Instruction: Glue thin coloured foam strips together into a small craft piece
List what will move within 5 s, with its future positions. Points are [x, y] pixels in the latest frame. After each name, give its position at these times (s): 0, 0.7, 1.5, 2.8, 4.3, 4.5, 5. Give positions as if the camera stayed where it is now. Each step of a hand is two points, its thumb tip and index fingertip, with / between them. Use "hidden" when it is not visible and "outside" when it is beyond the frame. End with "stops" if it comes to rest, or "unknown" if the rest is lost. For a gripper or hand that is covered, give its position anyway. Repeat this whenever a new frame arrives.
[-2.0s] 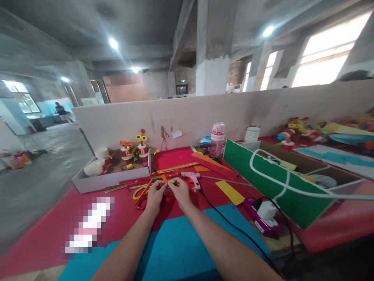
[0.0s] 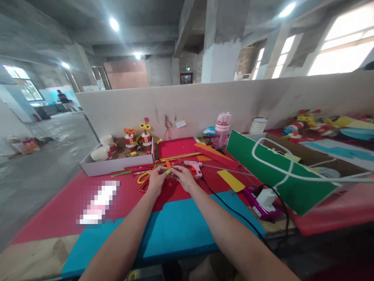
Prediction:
right hand: [170, 169]/[171, 167] [171, 169]/[173, 168] [170, 170]/[173, 169] [170, 171]/[171, 169] [172, 169]/[173, 167] [171, 168]/[174, 168] [178, 160]/[177, 165]

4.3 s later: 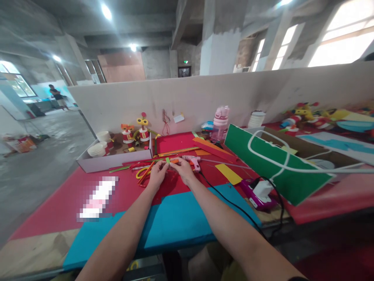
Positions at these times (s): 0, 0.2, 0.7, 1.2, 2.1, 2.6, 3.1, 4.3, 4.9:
right hand: [169, 163]/[171, 162] [169, 163]/[172, 162] [176, 155]/[175, 160] [170, 163]/[170, 162] [170, 161]/[171, 163] [169, 165]/[170, 164] stops

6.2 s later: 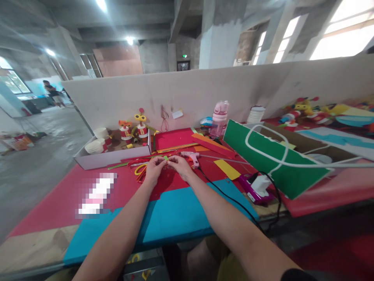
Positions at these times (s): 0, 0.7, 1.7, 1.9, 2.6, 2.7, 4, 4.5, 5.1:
pink hot glue gun: [192, 157] [192, 157] [192, 157] [192, 157] [192, 157] [192, 157] [193, 153] [184, 146] [176, 155]
right hand: [166, 162]/[168, 160] [167, 161]/[169, 161] [172, 160]/[173, 157] [172, 158]/[174, 156] [168, 162]/[170, 159] [168, 162]/[170, 160] [189, 155]/[193, 157] [183, 150]/[184, 152] [178, 163]/[178, 156]

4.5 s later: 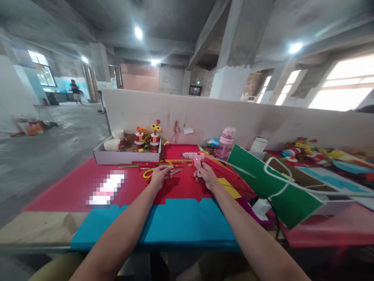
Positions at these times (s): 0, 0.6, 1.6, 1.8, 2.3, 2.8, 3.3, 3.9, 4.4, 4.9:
pink hot glue gun: [195, 158] [187, 165] [187, 166] [187, 165] [191, 163] [198, 167] stops
right hand: [194, 162]/[194, 164] [188, 173]/[188, 167] [187, 173]/[188, 165] [187, 173]/[188, 166] [190, 169]/[190, 169] [197, 168]/[198, 173] [180, 166]/[180, 168] [175, 170]/[175, 165] [177, 169]/[176, 165] [178, 169]/[177, 165]

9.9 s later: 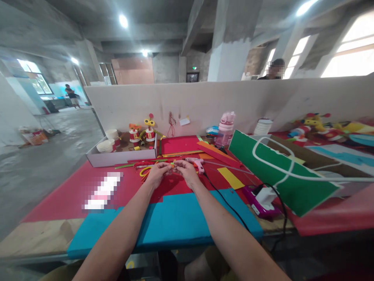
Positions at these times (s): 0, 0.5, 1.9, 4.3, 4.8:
pink hot glue gun: [197, 162] [197, 162] [190, 159] [183, 163] [183, 164]
right hand: [174, 166]/[174, 163] [172, 167]/[173, 165] [188, 165]/[188, 164] [182, 172]/[183, 168] unknown

